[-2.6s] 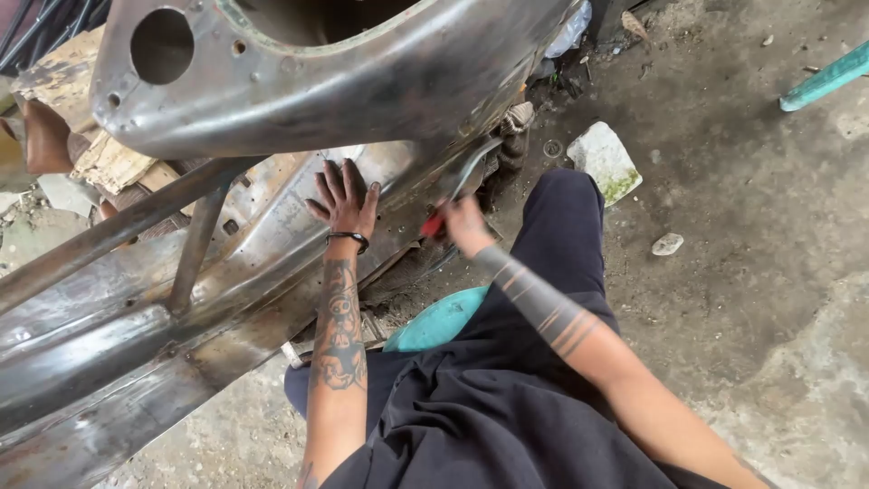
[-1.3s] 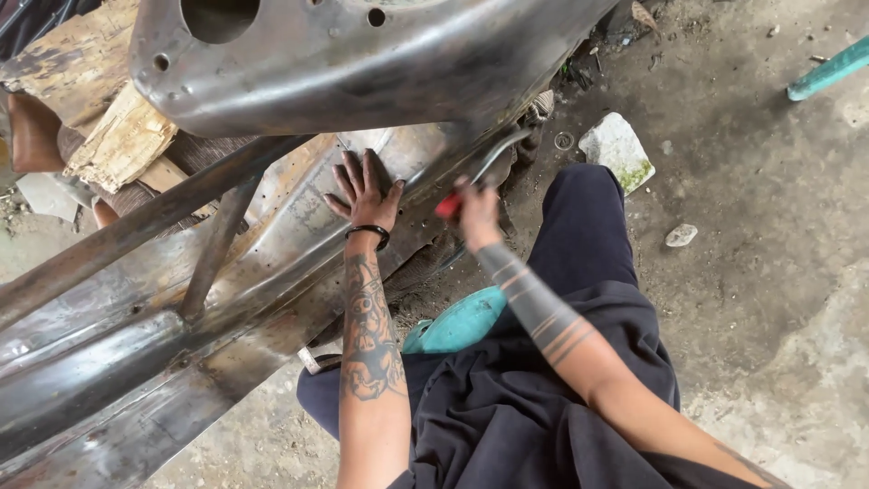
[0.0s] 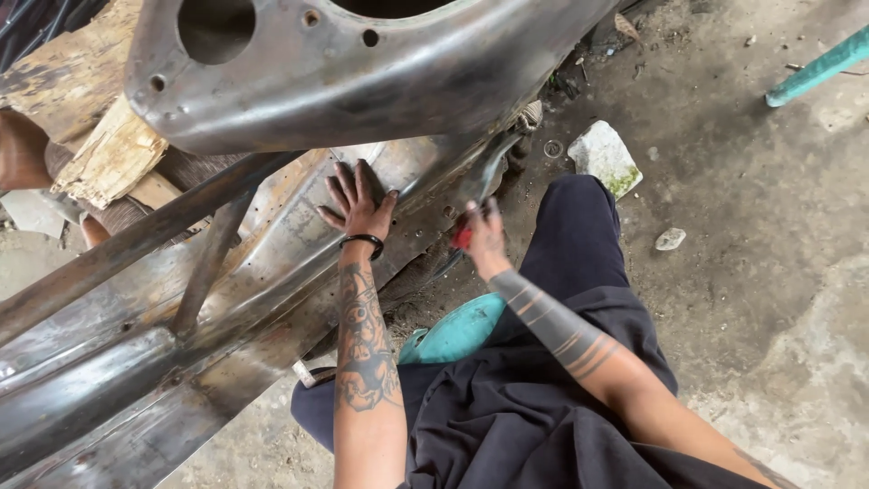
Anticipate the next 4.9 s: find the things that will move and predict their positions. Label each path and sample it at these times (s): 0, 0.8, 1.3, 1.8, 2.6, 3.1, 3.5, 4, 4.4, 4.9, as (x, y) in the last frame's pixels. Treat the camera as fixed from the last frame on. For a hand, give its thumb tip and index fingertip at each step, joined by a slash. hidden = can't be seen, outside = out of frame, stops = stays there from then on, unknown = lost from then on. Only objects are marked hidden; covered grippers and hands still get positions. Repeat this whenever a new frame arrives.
wire brush with red handle: (483, 189) (495, 183) (480, 195) (488, 185) (469, 197) (473, 194) (473, 191) (485, 188) (486, 189) (453, 212)
right hand: (466, 202)/(476, 196) (470, 183)/(490, 182) (467, 203)/(462, 200) (476, 192)/(469, 191) (451, 212)/(455, 209) (453, 213)/(450, 209) (448, 207)/(448, 205) (462, 198)/(464, 198) (466, 200)/(466, 201) (437, 227)/(432, 230)

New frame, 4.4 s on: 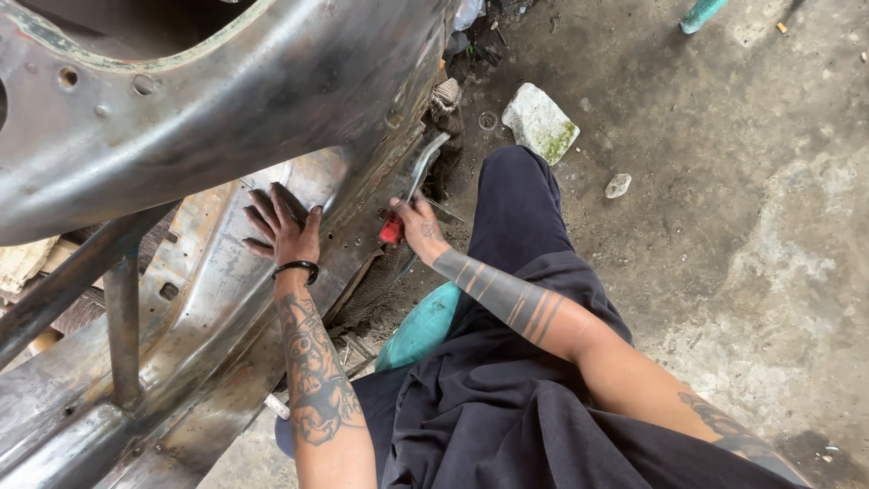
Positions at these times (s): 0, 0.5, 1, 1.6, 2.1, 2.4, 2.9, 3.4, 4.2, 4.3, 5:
wire brush with red handle: (413, 185) (384, 216) (377, 227) (382, 222) (376, 233) (443, 147) (380, 226) (387, 212) (393, 213) (393, 214) (400, 214)
right hand: (395, 200)/(396, 201) (370, 235)/(368, 239) (362, 253)/(363, 255) (363, 242)/(361, 265) (362, 258)/(363, 260) (427, 158)/(424, 164) (363, 240)/(364, 253) (372, 225)/(374, 232) (382, 228)/(384, 233) (380, 229)/(382, 232) (394, 228)/(388, 235)

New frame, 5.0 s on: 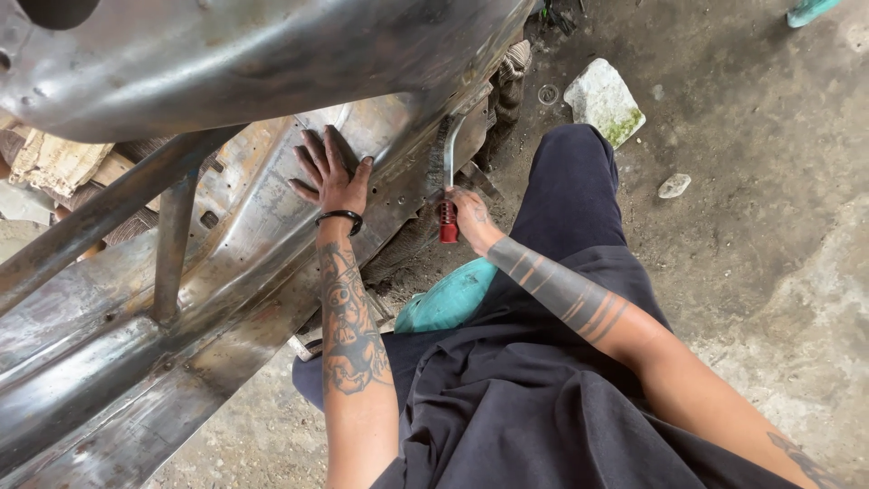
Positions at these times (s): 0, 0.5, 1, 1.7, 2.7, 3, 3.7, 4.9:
wire brush with red handle: (447, 178) (486, 171) (488, 129) (490, 125) (526, 98) (545, 86) (518, 100) (543, 91)
right hand: (439, 192)/(431, 199) (490, 190)/(510, 195) (493, 139)/(504, 127) (490, 140)/(507, 128) (525, 115)/(543, 101) (545, 100)/(570, 97) (527, 112)/(556, 109) (543, 107)/(555, 87)

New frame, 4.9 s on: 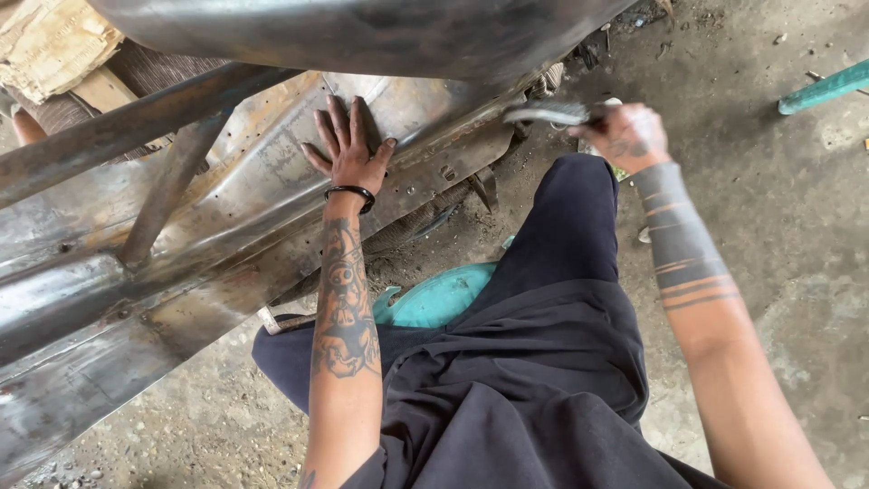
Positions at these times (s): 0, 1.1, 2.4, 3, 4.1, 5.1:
wire brush with red handle: (573, 115) (635, 100) (453, 160) (502, 133) (550, 105) (603, 88)
left hand: (395, 139)/(354, 97) (393, 141)/(354, 98) (363, 264)/(333, 230) (367, 278)/(330, 243) (370, 273)/(330, 240) (375, 274)/(333, 239)
right hand: (570, 130)/(584, 114) (629, 113)/(644, 117) (455, 171)/(474, 155) (513, 138)/(529, 132) (542, 115)/(573, 105) (594, 99)/(630, 91)

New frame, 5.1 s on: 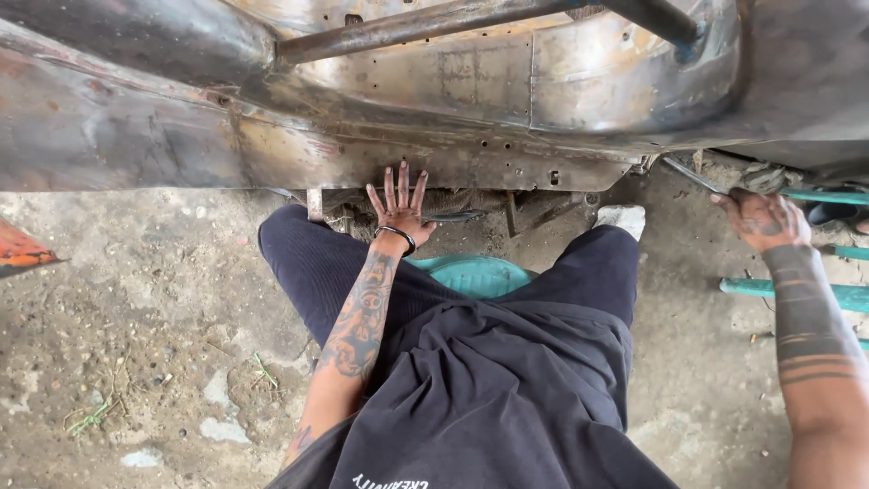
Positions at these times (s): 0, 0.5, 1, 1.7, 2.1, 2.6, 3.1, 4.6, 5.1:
wire brush with red handle: (714, 189) (611, 175) (599, 175) (649, 170) (627, 171) (603, 172) (713, 192) (666, 186) (566, 168)
right hand: (710, 191)/(725, 203) (614, 185)/(625, 196) (600, 179)/(609, 186) (657, 182)/(664, 175) (625, 187)/(640, 181) (622, 174)/(647, 197) (708, 193)/(724, 206) (647, 203)/(653, 192) (572, 174)/(576, 173)

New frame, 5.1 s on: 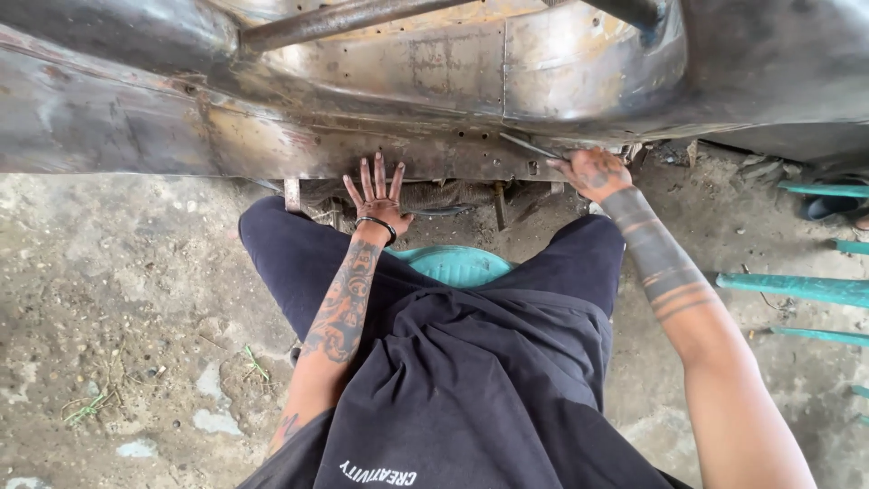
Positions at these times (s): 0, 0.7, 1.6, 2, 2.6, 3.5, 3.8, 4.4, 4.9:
wire brush with red handle: (553, 156) (529, 160) (503, 154) (400, 143) (498, 163) (636, 189) (410, 147) (409, 145) (377, 144)
left hand: (412, 208)/(400, 158) (412, 214)/(402, 164) (320, 167)/(310, 175) (322, 170)/(322, 173) (314, 175)/(316, 179) (310, 175)/(313, 177) (318, 172)/(313, 175) (318, 177)/(316, 172) (321, 180)/(320, 172)
right hand: (558, 163)/(564, 162) (548, 163)/(554, 165) (511, 152)/(541, 157) (423, 135)/(454, 143) (521, 160)/(539, 172) (621, 217)/(610, 229) (414, 156)/(416, 176) (409, 147)/(430, 170) (376, 148)/(400, 170)

